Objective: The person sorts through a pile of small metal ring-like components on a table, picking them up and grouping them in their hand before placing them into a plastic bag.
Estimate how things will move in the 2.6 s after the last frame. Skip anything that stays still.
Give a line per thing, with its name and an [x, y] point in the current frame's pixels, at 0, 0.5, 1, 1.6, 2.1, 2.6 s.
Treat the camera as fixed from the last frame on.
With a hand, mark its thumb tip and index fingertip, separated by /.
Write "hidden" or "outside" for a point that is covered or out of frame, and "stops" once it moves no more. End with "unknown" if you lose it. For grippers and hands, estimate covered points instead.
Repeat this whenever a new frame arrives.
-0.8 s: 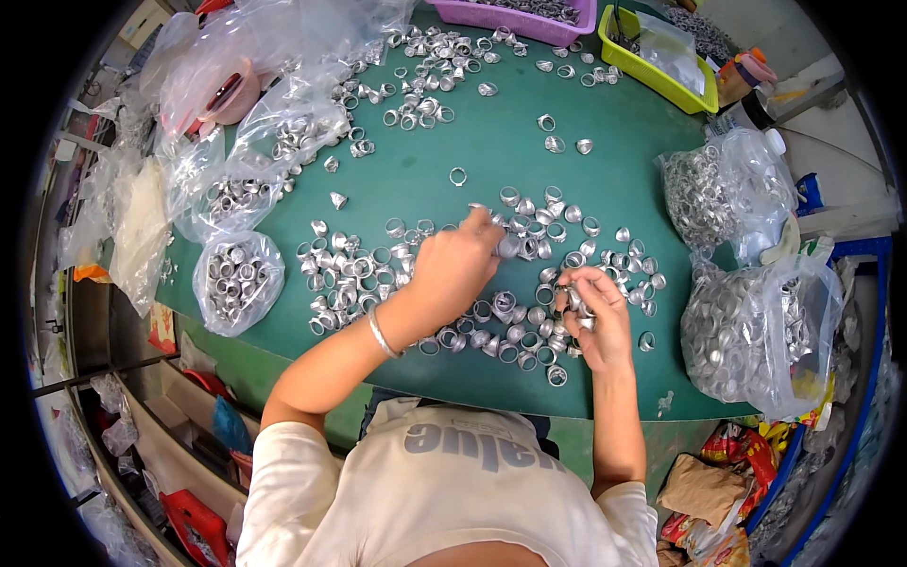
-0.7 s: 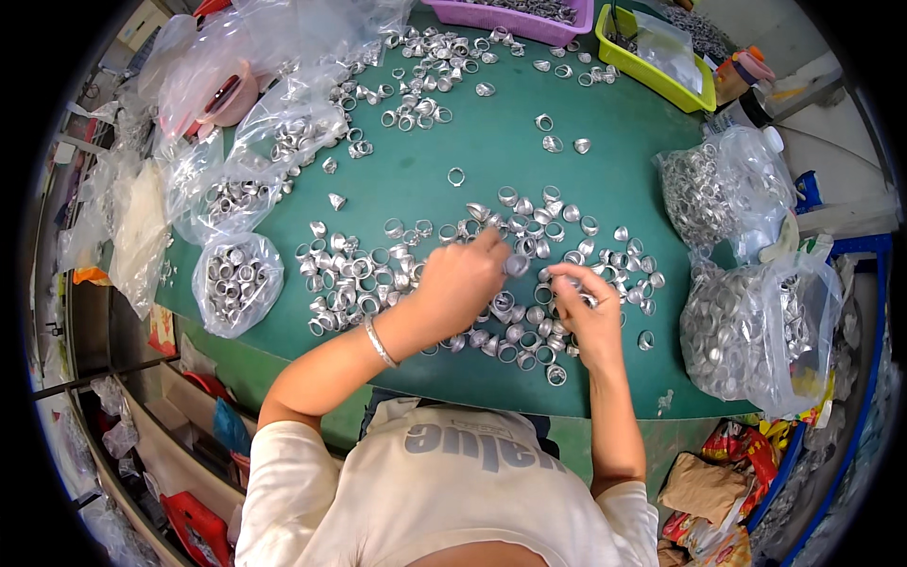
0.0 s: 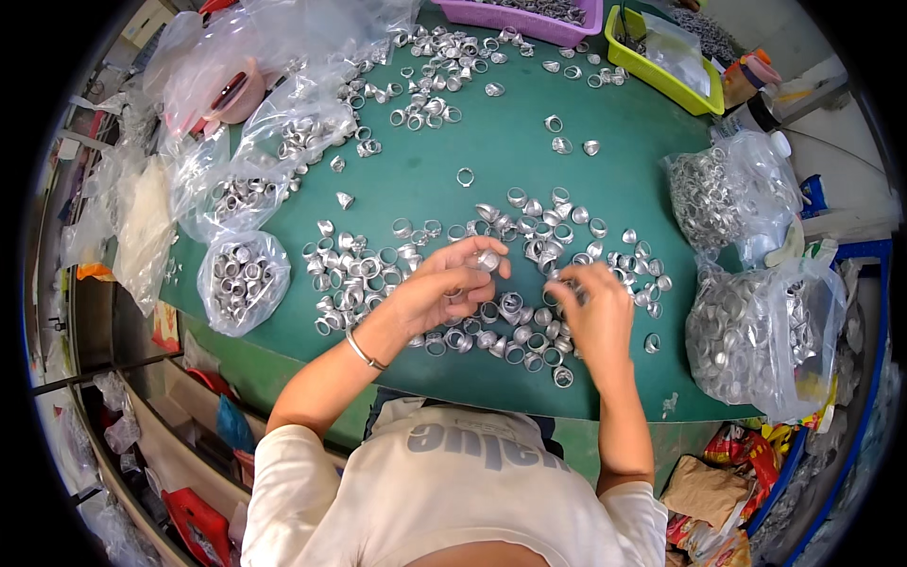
bunch of silver rings: [575, 295] [583, 307] [581, 322] [587, 328] [484, 410] [489, 412]
silver ring: [489, 312] [490, 311] [485, 311] [493, 362] hidden hidden
left hand: [489, 260]/[501, 253] [477, 301]/[487, 304] [483, 303]/[494, 296] [517, 342]/[526, 348] [502, 368]/[522, 386] [505, 395]/[517, 399]
right hand: [547, 293]/[563, 280] [560, 296]/[557, 296] [583, 300]/[565, 301] [581, 321]/[585, 305] [486, 437]/[472, 424] [558, 385]/[578, 367]

